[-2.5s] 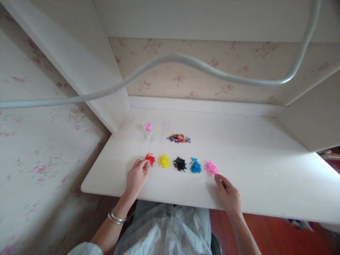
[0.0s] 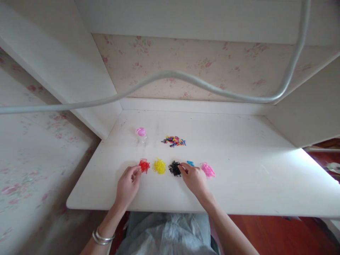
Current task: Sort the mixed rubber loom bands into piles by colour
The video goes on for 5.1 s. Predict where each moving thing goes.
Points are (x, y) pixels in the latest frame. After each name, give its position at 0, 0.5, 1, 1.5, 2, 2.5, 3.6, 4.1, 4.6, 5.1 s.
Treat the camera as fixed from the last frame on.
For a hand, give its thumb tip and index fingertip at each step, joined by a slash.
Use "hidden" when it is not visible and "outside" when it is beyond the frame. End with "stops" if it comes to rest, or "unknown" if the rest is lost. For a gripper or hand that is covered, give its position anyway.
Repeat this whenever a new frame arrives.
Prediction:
blue loom band: hidden (163, 142) (163, 142) (173, 159) (174, 159) (174, 157) (190, 161) (188, 162) hidden hidden
black loom band: hidden hidden (162, 142) (171, 161) (173, 162) (172, 162) hidden hidden hidden hidden
left hand: (140, 171)/(142, 168) (162, 149)/(163, 147) (159, 144)/(160, 144) (169, 160)/(168, 162) (171, 160)/(168, 163) (169, 162)/(167, 166) (135, 180)/(136, 177) (135, 180)/(136, 177) (156, 166)/(157, 167) (172, 148)/(172, 146)
right hand: (181, 166)/(180, 166) (191, 176)/(188, 177) (197, 183)/(193, 183) (196, 184)/(193, 184) (197, 185)/(193, 184) (195, 178)/(192, 179) (196, 162)/(193, 164) (198, 165)/(191, 165) (208, 180)/(204, 177) (208, 182)/(204, 179)

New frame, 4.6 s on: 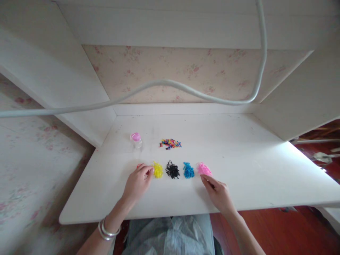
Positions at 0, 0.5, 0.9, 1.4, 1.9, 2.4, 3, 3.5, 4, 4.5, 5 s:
black loom band: hidden hidden (166, 145) (168, 151) (171, 164) hidden hidden hidden hidden hidden hidden
black loom band: hidden hidden hidden hidden hidden hidden hidden (165, 146) (173, 144) (173, 161) hidden
left hand: (152, 170)/(154, 170) (167, 151)/(167, 149) (167, 148)/(167, 148) (167, 153)/(166, 155) (172, 170)/(170, 172) (160, 168)/(160, 169) (128, 184)/(130, 184) stops
right hand: (204, 179)/(200, 177) (205, 181)/(201, 178) (205, 181)/(201, 179) (205, 182)/(201, 179) (204, 182)/(200, 179) (205, 180)/(201, 177) (170, 152)/(170, 154) (166, 148)/(167, 150) (173, 145)/(173, 146) (175, 161)/(174, 163) (178, 166)/(177, 168)

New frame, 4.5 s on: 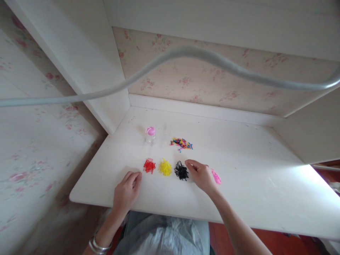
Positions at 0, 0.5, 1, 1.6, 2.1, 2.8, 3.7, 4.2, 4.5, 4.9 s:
blue loom band: (180, 150) (180, 150) (180, 150) (181, 148) (195, 165) hidden hidden hidden hidden hidden
pink loom band: hidden hidden hidden hidden (185, 150) (185, 150) (180, 148) (218, 169) hidden hidden
left hand: (140, 177)/(141, 176) (140, 176)/(141, 175) (170, 163)/(169, 165) (183, 151)/(181, 151) (196, 166)/(193, 168) (182, 162)/(182, 165) (140, 180)/(140, 178) (147, 174)/(148, 172) (169, 160)/(169, 162) (179, 150)/(178, 148)
right hand: (188, 163)/(185, 164) (191, 168)/(188, 171) (214, 187)/(209, 186) (213, 189)/(208, 187) (213, 190)/(207, 187) (215, 186)/(209, 185) (182, 150)/(181, 153) (220, 170)/(216, 170) (226, 179)/(221, 179) (233, 190)/(228, 190)

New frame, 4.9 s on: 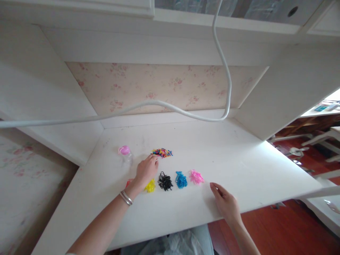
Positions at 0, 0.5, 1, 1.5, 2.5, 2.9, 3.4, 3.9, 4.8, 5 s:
pink loom band: hidden (156, 153) (172, 161) (193, 170) hidden hidden hidden hidden hidden hidden
pink loom band: hidden hidden hidden hidden hidden hidden (163, 157) (183, 161) hidden hidden
left hand: (157, 161)/(157, 160) (157, 157)/(156, 157) (173, 165)/(172, 166) (192, 169)/(190, 172) (114, 200)/(114, 199) (115, 200)/(116, 198) (116, 198)/(118, 197) (117, 200)/(118, 198) (163, 158)/(163, 158) (163, 158)/(162, 159)
right hand: (212, 185)/(210, 185) (211, 186)/(208, 186) (209, 187)/(207, 186) (210, 188)/(207, 187) (186, 168)/(184, 170) (164, 161)/(165, 160) (164, 157)/(165, 158) (185, 161)/(184, 163) (205, 176)/(201, 176) (204, 176)/(201, 175)

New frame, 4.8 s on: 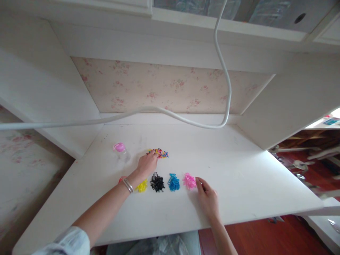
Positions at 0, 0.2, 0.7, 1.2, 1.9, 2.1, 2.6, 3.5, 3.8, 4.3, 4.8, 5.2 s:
pink loom band: hidden hidden (161, 156) (187, 172) hidden hidden hidden hidden hidden hidden hidden hidden
left hand: (158, 158)/(158, 158) (158, 158)/(157, 159) (160, 158)/(160, 157) (187, 172)/(187, 173) (136, 184)/(137, 182) (106, 195)/(105, 195) (103, 200)/(104, 198) (106, 201)/(106, 198) (106, 201)/(106, 198) (108, 201)/(109, 198) (137, 185)/(139, 184) (162, 162)/(161, 161)
right hand: (198, 181)/(195, 180) (198, 180)/(195, 180) (198, 180)/(195, 179) (199, 180)/(196, 179) (199, 182)/(196, 180) (194, 176)/(193, 176) (167, 158)/(168, 157) (169, 156)/(169, 157) (170, 156)/(170, 157) (193, 179)/(193, 180) (195, 182)/(194, 181) (197, 182)/(195, 181)

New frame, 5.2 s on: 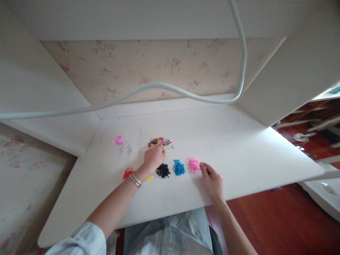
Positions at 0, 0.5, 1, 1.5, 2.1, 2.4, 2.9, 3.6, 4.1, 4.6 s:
yellow loom band: hidden (160, 145) (143, 170) (148, 162) hidden hidden hidden hidden hidden hidden
blue loom band: hidden hidden (146, 167) (151, 158) hidden hidden hidden hidden hidden (154, 149)
left hand: (164, 150)/(163, 150) (163, 147)/(162, 148) (143, 173)/(143, 172) (148, 164)/(149, 164) (154, 144)/(154, 147) (152, 143)/(153, 146) (153, 143)/(154, 146) (153, 147)/(157, 146) (153, 146)/(157, 143) (152, 153)/(153, 146)
right hand: (202, 165)/(199, 164) (202, 164)/(199, 164) (200, 166)/(198, 166) (200, 167)/(198, 167) (200, 166)/(197, 166) (200, 166)/(197, 166) (200, 166)/(197, 166) (200, 167)/(197, 166) (200, 166)/(197, 166) (180, 163)/(179, 163)

